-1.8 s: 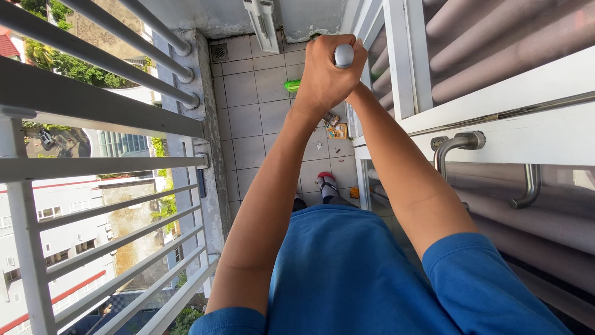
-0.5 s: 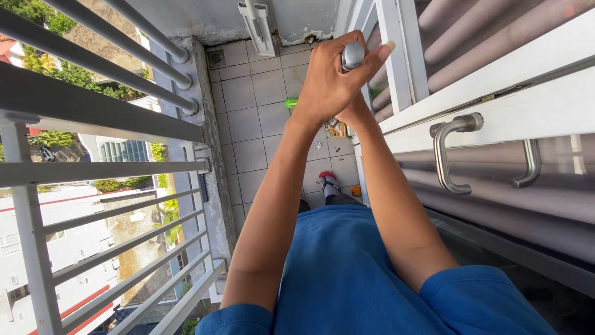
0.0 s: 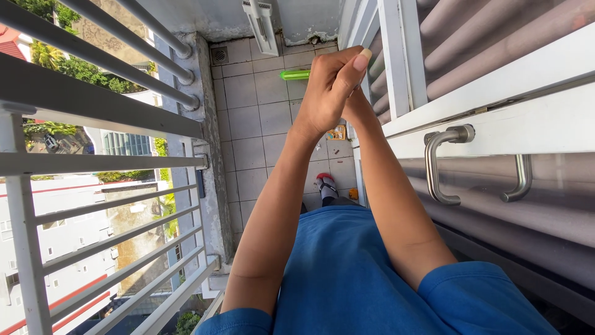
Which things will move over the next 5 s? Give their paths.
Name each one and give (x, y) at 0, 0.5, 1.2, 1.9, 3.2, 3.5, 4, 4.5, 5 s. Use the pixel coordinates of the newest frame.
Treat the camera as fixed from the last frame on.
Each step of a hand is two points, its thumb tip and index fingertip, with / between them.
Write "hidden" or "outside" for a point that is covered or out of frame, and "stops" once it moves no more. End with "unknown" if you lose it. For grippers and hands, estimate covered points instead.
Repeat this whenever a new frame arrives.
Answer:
green broom with metal handle: (299, 74) (304, 74) (302, 87) (289, 110) (288, 90) (300, 75) (309, 74) (308, 80) (300, 93)
left hand: (363, 57)/(345, 83) (361, 64)/(349, 87) (368, 56)/(351, 86) (353, 39)/(346, 85) (353, 92)/(337, 115) (364, 87)/(347, 109) (366, 84)/(350, 101) (368, 80)/(349, 100) (360, 87)/(340, 106)
right hand: (322, 77)/(332, 76) (326, 80)/(341, 83) (324, 89)/(333, 78) (322, 95)/(330, 71) (334, 91)/(320, 94) (339, 86)/(329, 91) (336, 86)/(329, 89) (343, 82)/(337, 90) (346, 86)/(342, 97)

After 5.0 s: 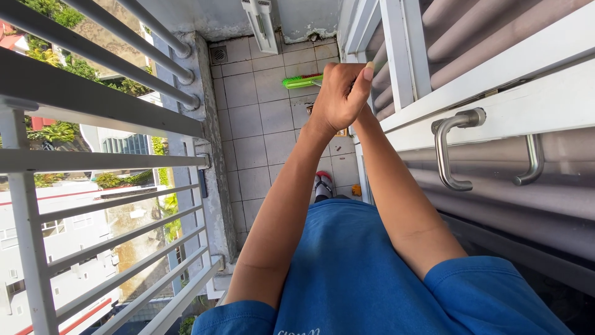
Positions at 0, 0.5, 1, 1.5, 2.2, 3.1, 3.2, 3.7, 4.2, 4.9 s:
green broom with metal handle: (307, 81) (299, 98) (286, 112) (272, 126) (280, 95) (297, 99) (293, 100) (261, 88) (241, 75) (249, 42)
left hand: (372, 68)/(349, 90) (361, 82)/(343, 105) (342, 98)/(330, 123) (318, 115)/(311, 136) (328, 104)/(315, 120) (361, 73)/(349, 101) (356, 68)/(341, 97) (315, 56)/(307, 80) (283, 46)/(280, 64) outside
right hand: (352, 75)/(347, 87) (336, 84)/(340, 96) (320, 97)/(329, 103) (314, 105)/(315, 116) (321, 93)/(319, 105) (333, 81)/(334, 94) (331, 80)/(331, 93) (301, 80)/(304, 77) (283, 76)/(290, 70) (301, 44)/(310, 34)

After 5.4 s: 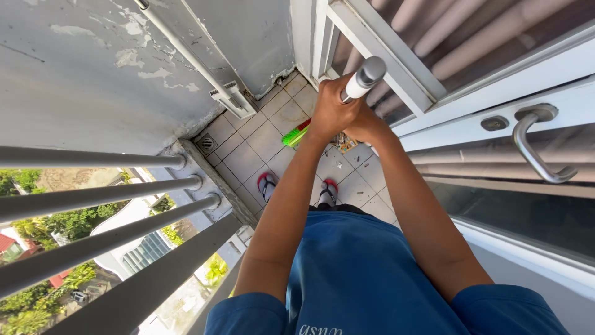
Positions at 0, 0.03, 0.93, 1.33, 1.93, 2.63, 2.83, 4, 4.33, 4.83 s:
green broom with metal handle: (297, 136) (296, 135) (252, 82) (252, 70) (280, 90) (278, 74) (277, 66) (307, 77) (313, 81) (321, 89)
left hand: (361, 88)/(359, 86) (362, 89)/(361, 84) (319, 99)/(320, 88) (321, 113)/(320, 106) (329, 121)/(326, 113) (311, 102)/(315, 85) (306, 96)/(309, 85) (324, 112)/(328, 104) (328, 115)/(332, 110) (334, 121)/(339, 115)
right hand: (333, 120)/(334, 109) (335, 122)/(337, 113) (313, 49)/(316, 46) (352, 69)/(364, 91) (346, 112)/(352, 116) (307, 73)/(314, 68) (297, 62)/(306, 59) (326, 73)/(334, 76) (333, 80)/(340, 82) (342, 91)/(349, 91)

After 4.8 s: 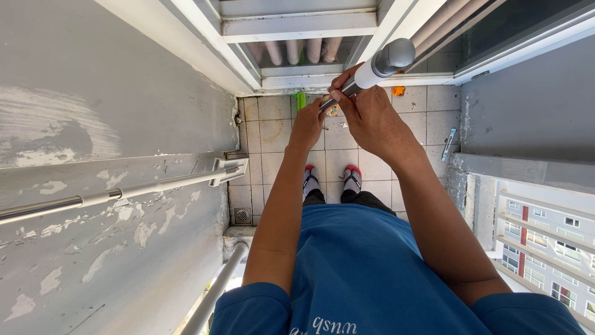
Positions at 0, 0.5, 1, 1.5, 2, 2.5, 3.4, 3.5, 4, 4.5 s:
green broom with metal handle: (301, 102) (299, 110) (255, 124) (252, 128) (265, 131) (293, 126) (322, 114) (320, 113) (314, 154) (286, 114)
left hand: (327, 109)/(324, 100) (328, 110)/(325, 101) (301, 111)/(299, 101) (307, 117)/(301, 113) (309, 117)/(305, 118) (329, 113)/(325, 120) (348, 109)/(342, 118) (347, 108)/(341, 115) (336, 109)/(329, 113) (326, 111)/(318, 118)
right hand: (334, 93)/(338, 86) (346, 82)/(351, 73) (415, 91)/(377, 91) (376, 96)/(326, 123) (380, 84)/(345, 122) (406, 80)/(370, 122) (445, 70)/(385, 107) (446, 69)/(378, 104) (388, 73)/(346, 108) (431, 74)/(366, 108)

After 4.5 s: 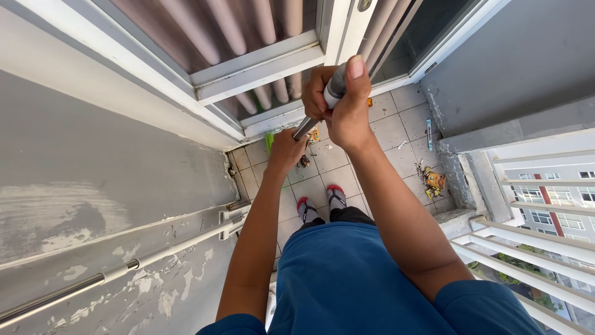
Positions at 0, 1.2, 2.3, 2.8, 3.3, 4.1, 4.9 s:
green broom with metal handle: (270, 142) (283, 142) (304, 134) (275, 163) (263, 153) (253, 164) (281, 154)
left hand: (305, 134)/(300, 142) (316, 132)/(312, 138) (328, 122)/(326, 130) (312, 131)/(311, 136) (303, 133)/(299, 131) (289, 115)/(301, 132) (305, 105)/(318, 121)
right hand: (361, 63)/(329, 110) (368, 57)/(345, 105) (388, 33)/(361, 89) (411, 36)/(372, 91) (378, 55)/(346, 101) (334, 63)/(316, 109) (358, 39)/(338, 92)

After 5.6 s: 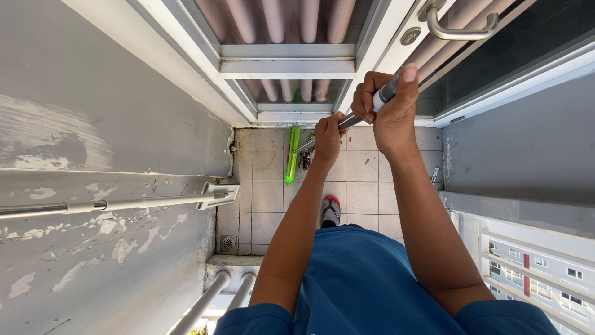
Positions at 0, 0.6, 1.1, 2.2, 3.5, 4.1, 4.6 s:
green broom with metal handle: (292, 154) (309, 154) (285, 157) (295, 159) (285, 168) (279, 168) (294, 172)
left hand: (336, 112)/(343, 132) (361, 114)/(359, 119) (342, 123)/(340, 124) (331, 115)/(341, 134) (338, 130)/(337, 139) (330, 139)/(326, 127) (335, 132)/(336, 142)
right hand: (418, 69)/(377, 111) (463, 65)/(406, 112) (448, 77)/(396, 131) (401, 78)/(369, 124) (407, 98)/(379, 149) (366, 119)/(348, 153) (380, 116)/(360, 148)

